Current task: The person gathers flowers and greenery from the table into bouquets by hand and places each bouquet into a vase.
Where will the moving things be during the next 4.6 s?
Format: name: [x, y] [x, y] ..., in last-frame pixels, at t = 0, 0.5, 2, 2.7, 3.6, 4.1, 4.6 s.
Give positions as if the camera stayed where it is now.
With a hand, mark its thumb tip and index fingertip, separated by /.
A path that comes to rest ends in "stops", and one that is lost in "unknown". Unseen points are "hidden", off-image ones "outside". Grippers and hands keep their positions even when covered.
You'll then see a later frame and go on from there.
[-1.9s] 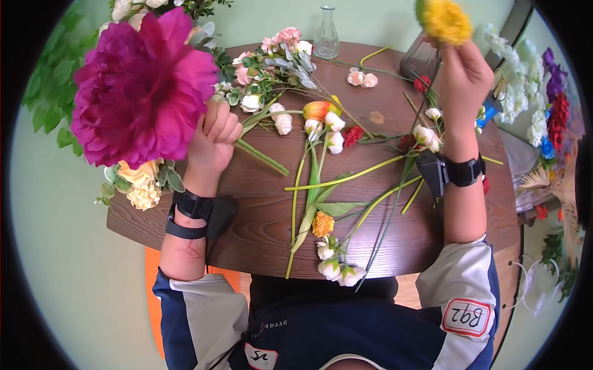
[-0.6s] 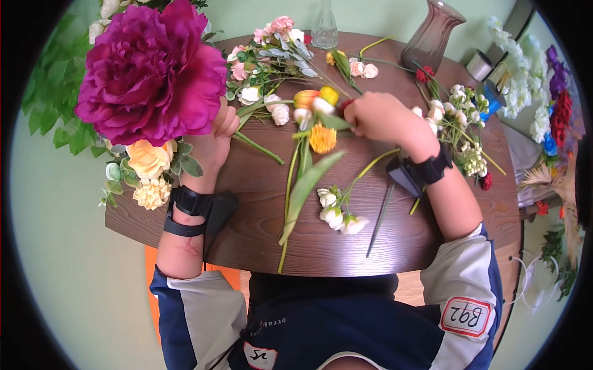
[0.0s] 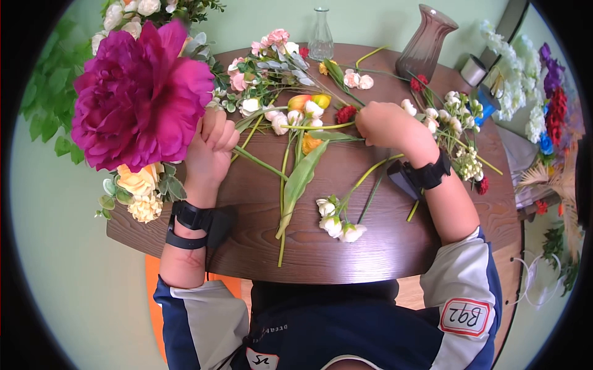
mixed bouquet with magenta peony: [148, 116] [160, 140] [199, 186] [82, 148] [175, 86] [166, 145] [183, 180]
orange-yellow pompom flower with leaves: [312, 142] outside [221, 128] [65, 87] [166, 82] [209, 87] [246, 165]
pale pink three-bloom flower stem: [428, 135] [428, 135] [428, 135] hidden [375, 95] outside outside
left hand: [203, 108]/[202, 137] [213, 125]/[216, 149] [183, 120]/[196, 154] [131, 101]/[152, 134] [205, 111]/[204, 120] [170, 123]/[171, 128] [150, 138]/[152, 137]
right hand: [374, 143]/[372, 135] [367, 64]/[368, 58] [268, 172]/[272, 154] [376, 131]/[381, 119] [392, 98]/[378, 86] outside outside

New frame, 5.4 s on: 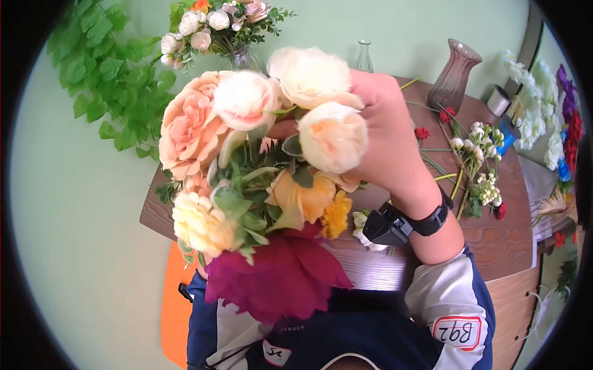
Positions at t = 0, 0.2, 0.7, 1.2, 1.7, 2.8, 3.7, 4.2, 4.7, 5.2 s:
mixed bouquet with magenta peony: [255, 190] [254, 181] [257, 182] [258, 176] [180, 167] [137, 158] [220, 105] [184, 123] hidden hidden
orange-yellow pompom flower with leaves: [336, 215] [329, 203] [336, 198] [331, 194] [180, 177] [122, 115] hidden hidden hidden hidden
pale pink three-bloom flower stem: [301, 102] [309, 93] [316, 106] [304, 105] [146, 86] hidden hidden hidden hidden hidden
orange tulip: [345, 128] [345, 128] [345, 128] [345, 128] [345, 128] [345, 128] [345, 128] [376, 99] [363, 67] [399, 93]
white-pink ranunculus stem: [323, 139] [323, 139] [323, 139] [323, 139] [323, 139] [323, 139] [328, 150] [362, 113] [341, 89] [386, 110]
left hand: [198, 136]/[207, 126] [188, 130]/[200, 117] [171, 116]/[189, 95] [184, 129]/[193, 138] [230, 119]/[237, 156] [165, 120]/[184, 145] [246, 116]/[241, 134] [225, 117]/[226, 132] unknown
right hand: [288, 123]/[285, 97] [293, 115]/[291, 99] [300, 132]/[288, 109] [305, 127]/[282, 112] [288, 148]/[270, 107] [293, 175]/[281, 160] [328, 153]/[314, 154] [397, 50]/[387, 43] [434, 26]/[428, 19] [430, 36]/[414, 29]

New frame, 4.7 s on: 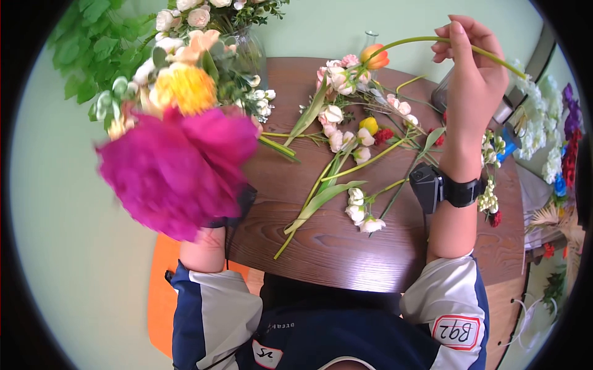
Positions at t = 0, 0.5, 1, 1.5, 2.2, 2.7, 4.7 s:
orange tulip: [374, 57] [410, 89] [418, 148] stops
white-pink ranunculus stem: [347, 79] [393, 106] outside [197, 9] outside outside hidden
right hand: [459, 26]/[452, 18] [452, 35]/[436, 25] [400, 53]/[391, 58] [317, 135]/[308, 125] [295, 147]/[290, 121] [345, 69]/[337, 73] [275, 150]/[279, 141]

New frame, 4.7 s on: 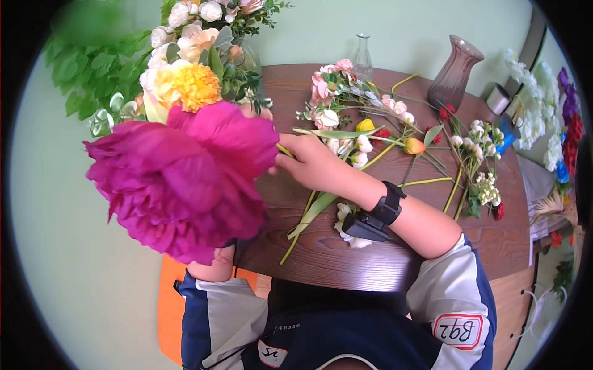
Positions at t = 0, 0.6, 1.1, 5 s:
mixed bouquet with magenta peony: [190, 143] [194, 125] [179, 115] [207, 106]
orange tulip: [414, 146] [414, 146] [410, 147] [254, 16]
right hand: [272, 158]/[276, 149] [269, 168]/[288, 180] [388, 137]/[386, 128] [360, 124]/[375, 126]

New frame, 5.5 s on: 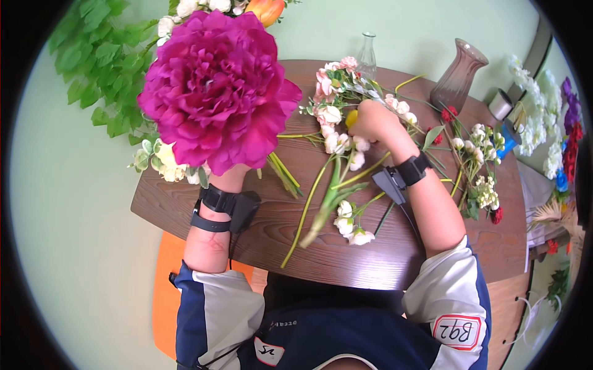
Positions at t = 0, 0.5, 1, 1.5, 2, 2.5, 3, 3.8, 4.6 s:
mixed bouquet with magenta peony: [215, 102] [221, 97] [223, 92] [226, 94] [225, 91] [226, 93] [242, 106] [236, 79] [238, 101]
orange tulip: [265, 11] [259, 11] hidden hidden hidden hidden [321, 14] hidden hidden
yellow tulip: [353, 118] [401, 26] [479, 13] [505, 34] [499, 41] [470, 52] [360, 49] [428, 8] [351, 76]
white-pink ranunculus stem: [352, 150] [387, 90] [436, 42] [438, 55] [424, 53] [412, 44] [323, 148] [295, 113] [295, 113]
left hand: [240, 117]/[245, 137] [249, 109]/[254, 126] [256, 108]/[252, 123] [255, 107]/[253, 121] [254, 106]/[253, 122] [256, 107]/[253, 125] [242, 127]/[256, 117] [261, 108]/[257, 119] [245, 136]/[252, 124]
right hand: [356, 130]/[362, 122] [400, 53]/[403, 56] [472, 33]/[475, 17] [476, 34]/[471, 30] [473, 38]/[469, 32] [447, 43]/[437, 40] [333, 68]/[327, 79] [412, 33]/[395, 35] [299, 107]/[295, 87]

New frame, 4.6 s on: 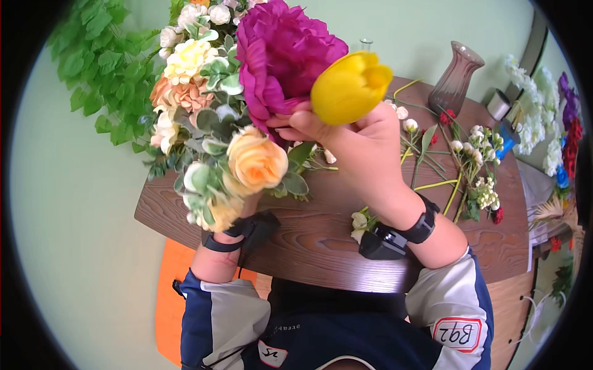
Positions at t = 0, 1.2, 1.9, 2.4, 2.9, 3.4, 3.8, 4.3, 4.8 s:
mixed bouquet with magenta peony: [241, 111] [253, 122] [246, 113] [251, 110] [236, 97] [238, 104] [233, 94] [215, 111] [215, 118]
orange tulip: hidden [307, 18] [249, 9] hidden hidden hidden hidden [266, 33] [269, 32]
yellow tulip: [350, 88] [400, 52] [305, 223] [304, 219] [270, 212] [322, 129] [180, 86] [133, 152] [131, 153]
left hand: [249, 145]/[255, 133] [233, 164]/[248, 151] [250, 173]/[237, 147] [258, 179]/[267, 157] [261, 131]/[280, 129] [265, 127]/[266, 132] [270, 122]/[256, 140] [242, 125]/[247, 146] [244, 135]/[251, 159]
right hand: [302, 118]/[297, 99] [355, 76]/[350, 57] [296, 171]/[289, 150] [295, 165]/[287, 150] [268, 186]/[250, 173] [304, 136]/[291, 130] [310, 118]/[301, 101] [309, 128]/[323, 131] [317, 144]/[331, 140]

